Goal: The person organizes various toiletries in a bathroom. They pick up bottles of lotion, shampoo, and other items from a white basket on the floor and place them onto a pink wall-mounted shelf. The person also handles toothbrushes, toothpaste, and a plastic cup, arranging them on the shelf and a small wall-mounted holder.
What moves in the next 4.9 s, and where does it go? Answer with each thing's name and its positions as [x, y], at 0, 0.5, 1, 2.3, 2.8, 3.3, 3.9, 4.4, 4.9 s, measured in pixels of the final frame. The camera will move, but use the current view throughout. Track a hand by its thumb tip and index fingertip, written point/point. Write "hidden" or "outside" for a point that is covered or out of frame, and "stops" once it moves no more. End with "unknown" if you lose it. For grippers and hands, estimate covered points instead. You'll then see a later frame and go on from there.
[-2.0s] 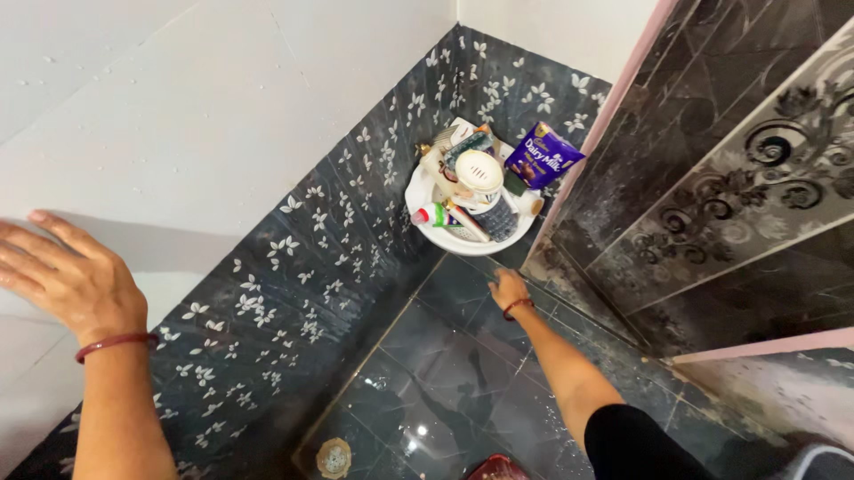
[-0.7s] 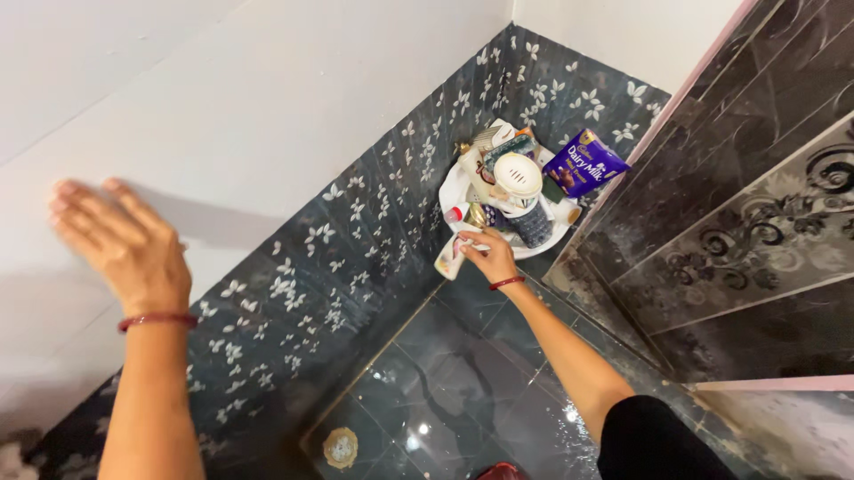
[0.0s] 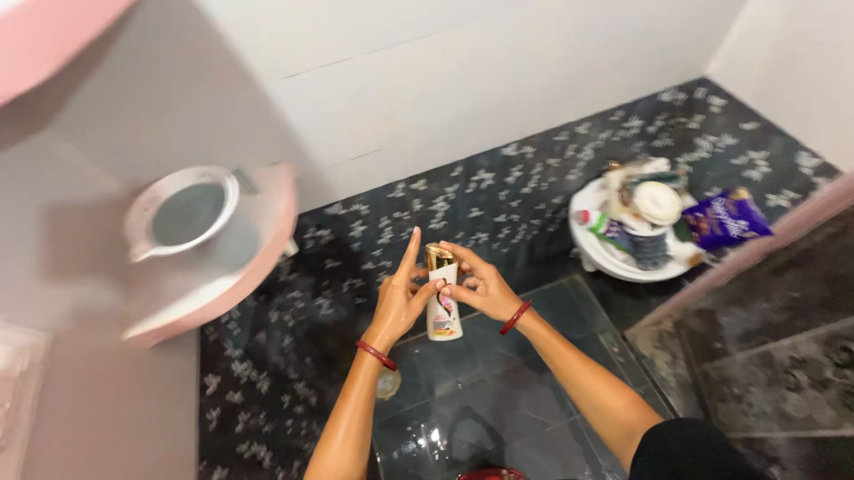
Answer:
small white lotion bottle with gold cap: [443, 296] [309, 372] [194, 370] [82, 284] outside outside outside outside hidden
left hand: [440, 283]/[412, 229] [300, 346]/[270, 311] [174, 349]/[165, 332] [160, 318]/[159, 306] [186, 367]/[176, 365] [186, 393]/[174, 386] [209, 382]/[197, 373] [307, 340]/[298, 327] [439, 297]/[430, 269]
right hand: [445, 289]/[442, 241] [306, 355]/[285, 308] [149, 228]/[150, 211] [16, 270]/outside outside outside outside [317, 261]/[306, 232] [512, 313]/[519, 290]

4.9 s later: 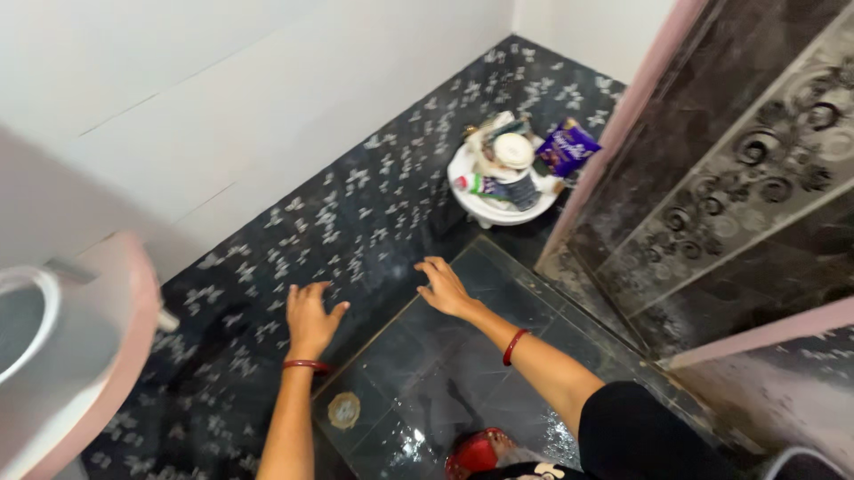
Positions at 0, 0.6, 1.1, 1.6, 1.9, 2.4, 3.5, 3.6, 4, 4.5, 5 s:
green Domex cleaner bottle with red cap: [483, 185] [483, 185] [483, 185] [495, 188] [493, 189] [473, 184] [332, 329] [299, 348] [163, 460] outside outside
left hand: [345, 304]/[326, 283] [230, 138]/[214, 90] [225, 109]/[209, 81] [233, 137]/[210, 89] [232, 142]/[206, 88] [209, 133]/[186, 88] [366, 333]/[345, 310] [339, 344]/[313, 329] [211, 428]/[185, 433] [145, 454]/[122, 465] [147, 446]/[124, 451]
right hand: [420, 289]/[418, 266] [526, 271]/[532, 263] [492, 233]/[501, 219] [465, 189]/[461, 172] [463, 198]/[461, 192] [453, 214]/[444, 189] [337, 287]/[311, 267] [304, 299]/[281, 282] [76, 333]/[67, 329] outside [11, 347]/[21, 345]

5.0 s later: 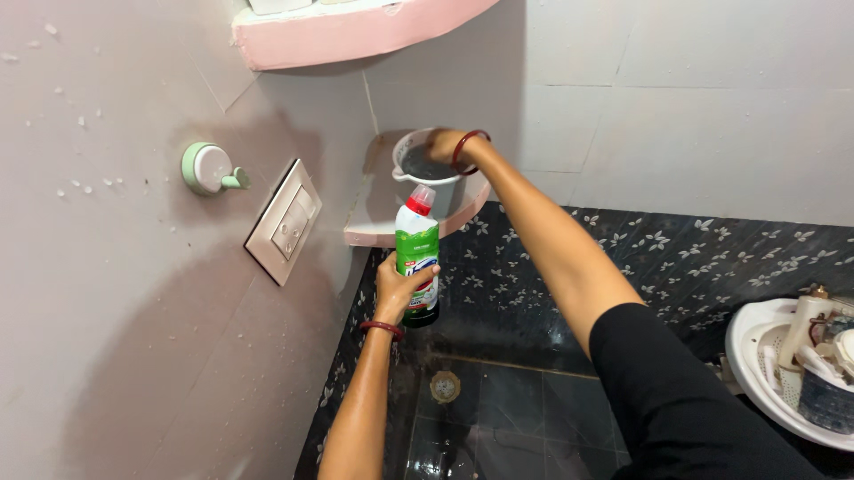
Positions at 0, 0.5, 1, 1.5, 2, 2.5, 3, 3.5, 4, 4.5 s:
green Domex cleaner bottle with red cap: [418, 260] [419, 260] [418, 261] [419, 259] [418, 263] [415, 263] [400, 261] [400, 262] [411, 244] [445, 214]
left hand: [436, 268]/[421, 257] [438, 271]/[425, 250] [436, 271]/[424, 251] [437, 271]/[425, 251] [437, 272]/[425, 251] [434, 272]/[421, 252] [419, 272]/[406, 253] [416, 268]/[404, 251] [429, 255]/[418, 233] [461, 286]/[451, 256]
right hand: [431, 154]/[429, 157] [417, 194]/[409, 195] [417, 232]/[417, 200] [421, 235]/[411, 201] [415, 233]/[413, 203] [416, 241]/[408, 203] [431, 148]/[431, 152] [387, 167]/[387, 185] [411, 215]/[404, 172] [445, 216]/[436, 176]

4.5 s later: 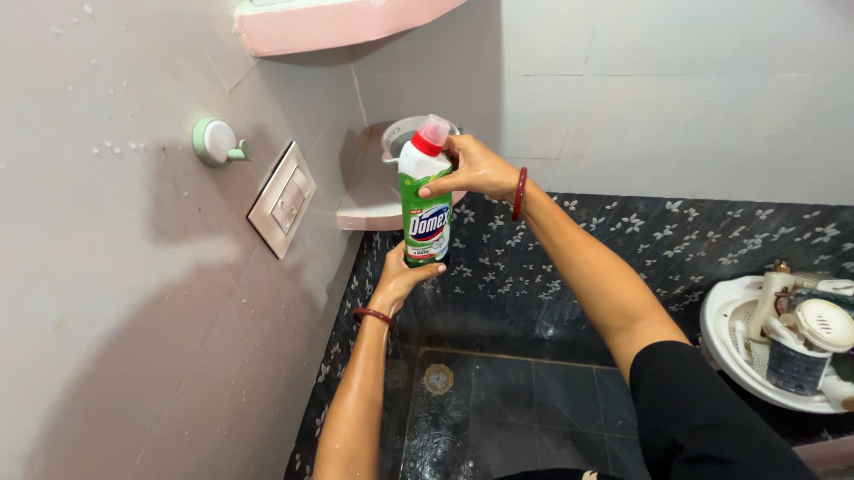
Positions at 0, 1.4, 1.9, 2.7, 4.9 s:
green Domex cleaner bottle with red cap: [426, 200] outside outside outside hidden
left hand: [443, 267]/[433, 241] [398, 274]/[394, 271] [402, 272]/[398, 269] [493, 300]/[486, 292] unknown
right hand: [423, 194]/[414, 160] outside outside [519, 275]/[540, 251] [770, 396]/[801, 390]

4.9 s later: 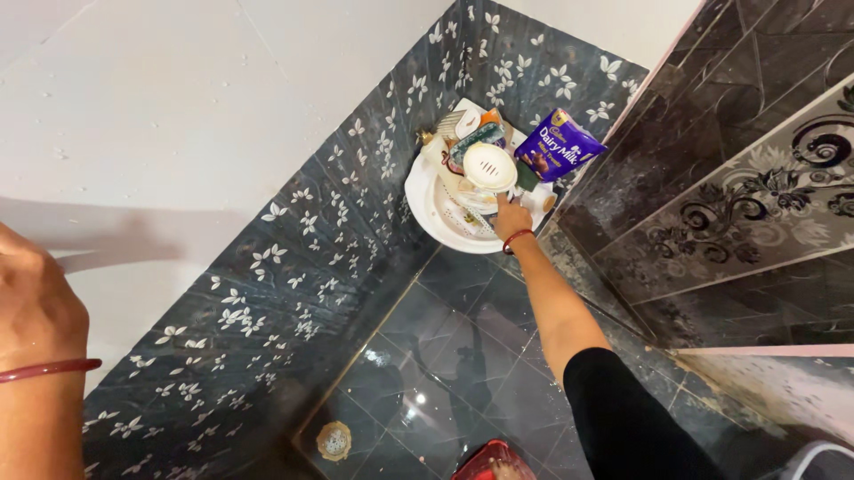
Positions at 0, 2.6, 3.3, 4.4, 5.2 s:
white Pantene shampoo bottle with gold cap: [539, 200] [512, 269] outside outside outside
right hand: [491, 221]/[499, 195] [530, 259]/[530, 215] outside outside outside

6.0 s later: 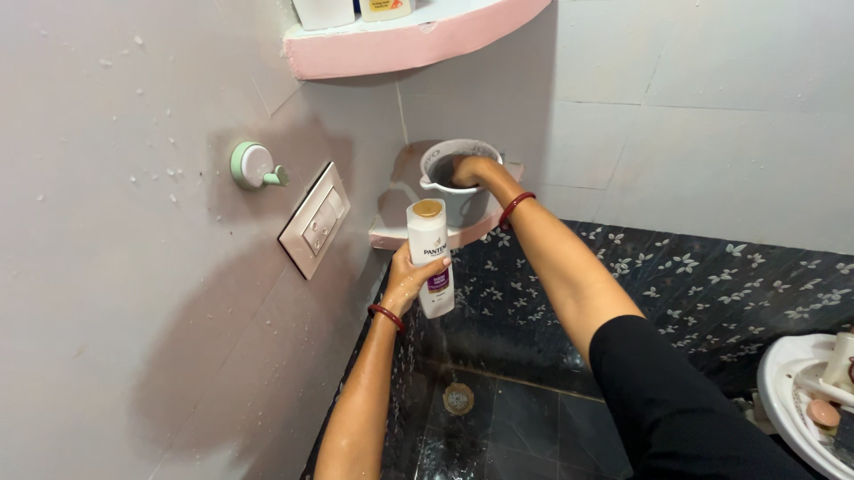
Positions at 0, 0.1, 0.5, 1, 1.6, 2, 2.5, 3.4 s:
white Pantene shampoo bottle with gold cap: [431, 257] [431, 258] [440, 254] [471, 226] [480, 210] [487, 147] outside outside
left hand: [448, 261]/[436, 243] [447, 260]/[436, 241] [457, 250]/[447, 230] [474, 285]/[471, 265] [472, 275]/[461, 250] [491, 225]/[486, 211] [482, 220]/[463, 191] [431, 227]/[423, 213]
right hand: [445, 170]/[444, 180] [441, 161]/[436, 173] [437, 234]/[421, 203] [484, 215]/[466, 173] [486, 201]/[470, 152] [480, 214]/[510, 126] outside outside

